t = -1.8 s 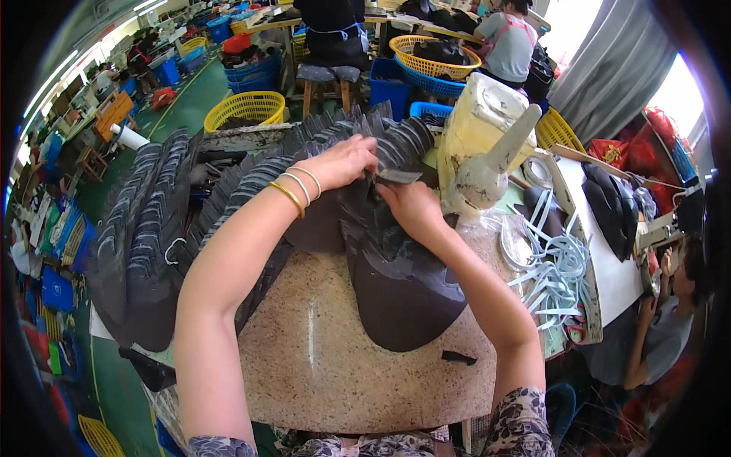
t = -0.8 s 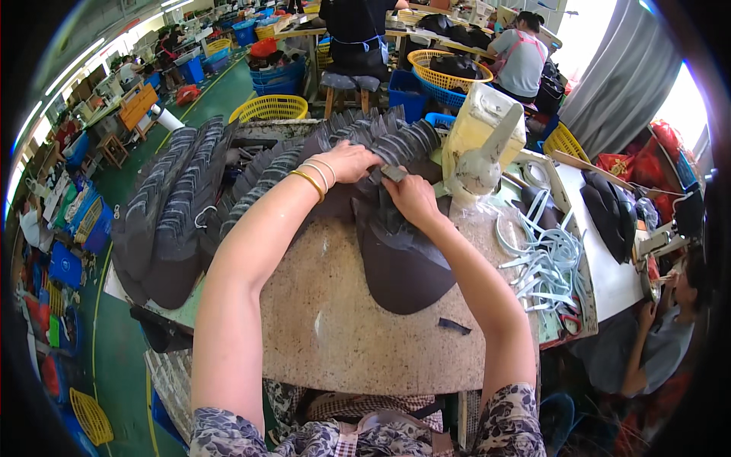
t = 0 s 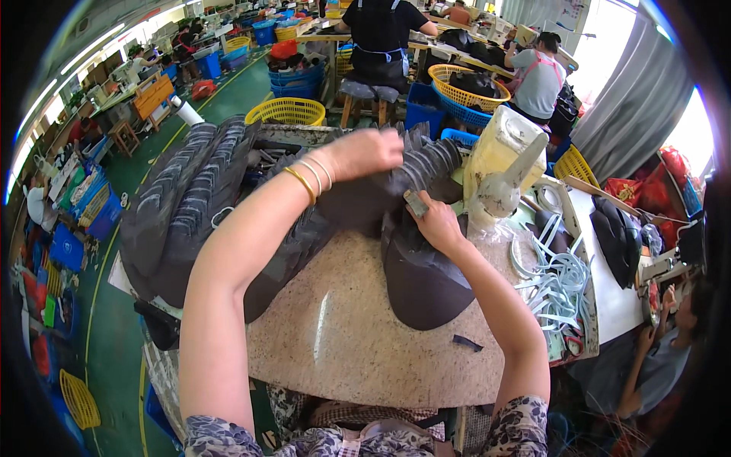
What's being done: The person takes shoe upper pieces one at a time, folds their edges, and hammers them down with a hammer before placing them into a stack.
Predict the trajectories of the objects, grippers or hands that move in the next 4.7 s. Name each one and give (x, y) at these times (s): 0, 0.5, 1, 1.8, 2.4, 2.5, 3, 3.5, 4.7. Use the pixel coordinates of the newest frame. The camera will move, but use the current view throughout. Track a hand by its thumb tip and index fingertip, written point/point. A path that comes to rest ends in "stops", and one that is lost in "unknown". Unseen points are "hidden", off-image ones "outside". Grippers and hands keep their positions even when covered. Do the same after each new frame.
metal hammer with wooden handle: (416, 205) (476, 204) (443, 371) (444, 383) (436, 418) (425, 415) (436, 401) (447, 395) (436, 382)
dark brown shoe upper piece: (356, 199) (371, 380) (384, 421) (406, 430) (375, 405) (371, 405) (374, 394) stops
left hand: (388, 158)/(390, 155) (356, 347)/(413, 353) (397, 387)/(408, 366) (377, 405)/(387, 394) (379, 376)/(388, 360) (381, 372)/(389, 360) (378, 367)/(389, 360) (373, 368)/(387, 360) (365, 376)/(380, 363)
right hand: (416, 212)/(420, 201) (446, 212)/(442, 207) (413, 399)/(412, 379) (421, 409)/(411, 392) (425, 416)/(426, 400) (416, 412)/(418, 399) (428, 411)/(422, 386) (424, 405)/(428, 382) (423, 388)/(424, 371)

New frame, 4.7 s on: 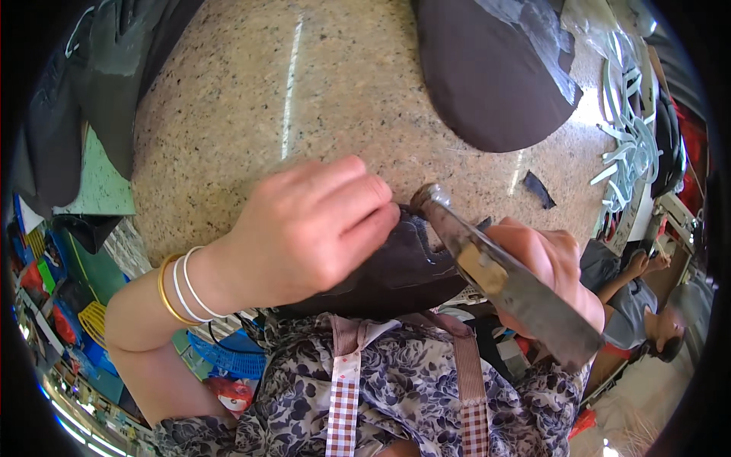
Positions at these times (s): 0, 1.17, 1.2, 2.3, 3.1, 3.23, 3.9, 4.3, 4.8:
metal hammer with wooden handle: (500, 278) (483, 270) (481, 268) (486, 249) (473, 261) (478, 249) (508, 238) hidden hidden
dark brown shoe upper piece: (386, 274) (351, 284) (349, 288) (360, 274) (371, 285) (367, 277) (378, 274) (543, 179) (543, 71)
dark brown shoe upper piece: hidden hidden hidden hidden hidden hidden hidden (121, 93) (137, 72)
left hand: (363, 231)/(394, 209) (333, 235)/(330, 225) (336, 234)/(332, 223) (338, 239)/(344, 207) (344, 250)/(340, 226) (337, 251)/(327, 228) (361, 278)/(360, 247) (570, 123)/(565, 85) outside
right hand: (473, 278)/(483, 247) (448, 259)/(452, 230) (451, 266)/(449, 234) (447, 262)/(454, 235) (442, 270)/(437, 229) (434, 258)/(434, 226) (446, 229)/(438, 211) (697, 211)/(689, 189) unknown

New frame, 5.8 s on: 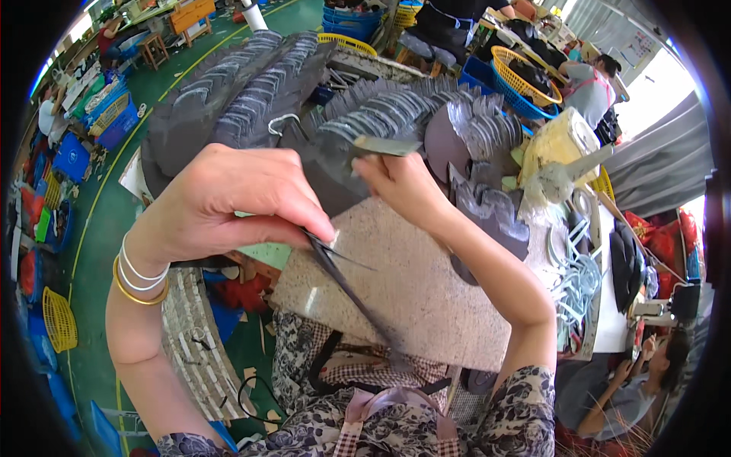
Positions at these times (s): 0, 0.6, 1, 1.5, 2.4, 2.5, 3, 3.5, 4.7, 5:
metal hammer with wooden handle: (386, 146) (471, 365) (478, 356) (475, 362) (464, 343) (472, 332) (470, 331) (468, 330) (459, 329) (455, 320)
dark brown shoe upper piece: (354, 291) (399, 348) (399, 352) (409, 349) (401, 341) (405, 340) (404, 338) (402, 336) (411, 329) (406, 328)
left hand: (306, 253)/(315, 235) (422, 318)/(431, 310) (412, 321)/(424, 316) (410, 318)/(426, 310) (391, 320)/(400, 309) (387, 321)/(396, 310) (394, 320)/(400, 308) (390, 325)/(393, 311) (394, 343)/(393, 335) (403, 356)/(400, 340)
right hand: (361, 170)/(368, 176) (455, 369)/(459, 347) (453, 361)/(463, 341) (456, 364)/(457, 346) (449, 343)/(452, 326) (449, 337)/(452, 320) (448, 336)/(453, 322) (449, 341)/(448, 324) (447, 336)/(439, 319) (438, 332)/(442, 318)

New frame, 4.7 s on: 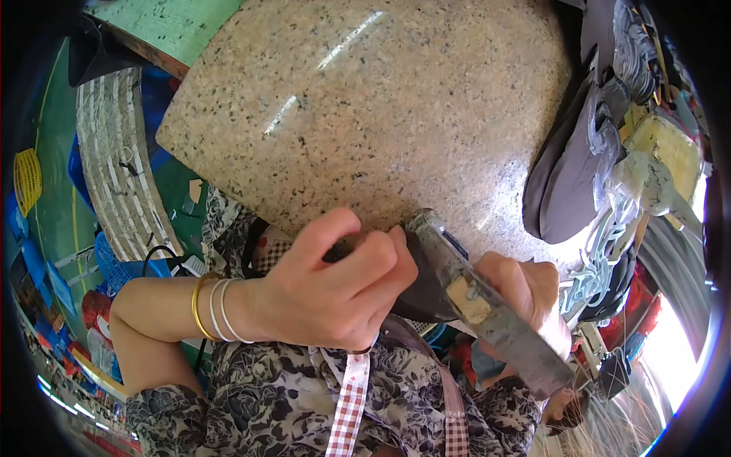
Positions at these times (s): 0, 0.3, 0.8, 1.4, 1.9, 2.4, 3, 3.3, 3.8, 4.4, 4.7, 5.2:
metal hammer with wooden handle: (487, 311) (489, 290) (527, 294) (666, 261) hidden hidden hidden hidden outside (585, 96) (589, 243) (457, 350)
dark brown shoe upper piece: (423, 286) (413, 281) (406, 287) (631, 242) stops
dark brown shoe upper piece: hidden hidden hidden outside outside outside outside outside hidden (260, 255) (399, 337) (375, 274)
left hand: (374, 261)/(379, 254) (379, 287)/(387, 263) (380, 293)/(406, 268) (624, 75)/(643, 61) unknown
right hand: (462, 302)/(469, 275) (451, 287)/(473, 274) (474, 293)/(488, 272) (644, 251)/(641, 239) unknown

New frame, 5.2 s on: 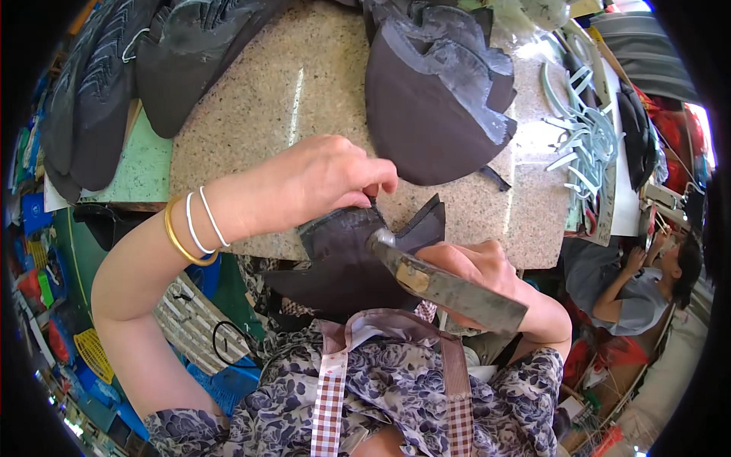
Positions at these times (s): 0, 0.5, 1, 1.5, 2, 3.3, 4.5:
metal hammer with wooden handle: (445, 287) (459, 261) (453, 253) (453, 245) (444, 240) (427, 241) (427, 218)
left hand: (370, 209)/(385, 190) (342, 214)/(355, 200) (336, 220)/(354, 203) (334, 219)/(352, 196) (325, 242)/(337, 215) (327, 215)/(333, 200) (331, 242)/(326, 217)
right hand: (427, 296)/(421, 260) (423, 283)/(426, 245) (418, 271)/(413, 237) (426, 258)/(418, 232) (417, 243)/(415, 222) (414, 241)/(414, 215) (404, 233)/(397, 207)

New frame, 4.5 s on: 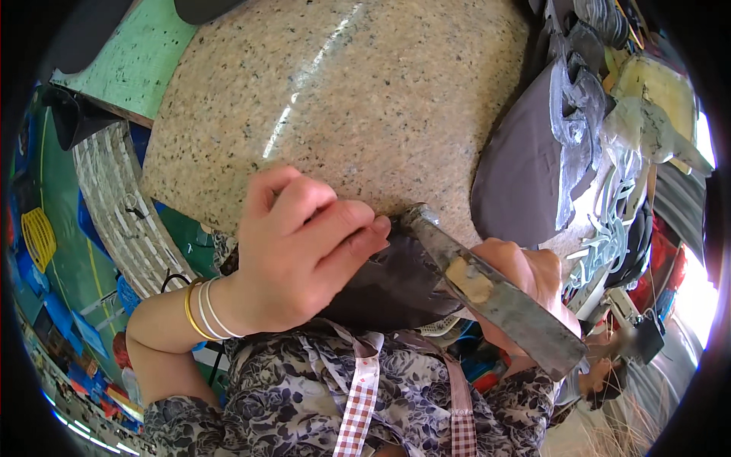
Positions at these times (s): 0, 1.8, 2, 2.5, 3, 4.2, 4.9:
metal hammer with wooden handle: (491, 291) outside outside hidden (653, 211) (439, 331) (462, 321)
dark brown shoe upper piece: (391, 286) (538, 181) stops
dark brown shoe upper piece: (206, 9) outside outside hidden (359, 249) (327, 264) (332, 268)
left hand: (362, 254)/(378, 230) outside outside unknown
right hand: (458, 290)/(467, 263) outside outside outside (592, 192)/(621, 144) (428, 326)/(442, 302) (437, 317)/(452, 287)

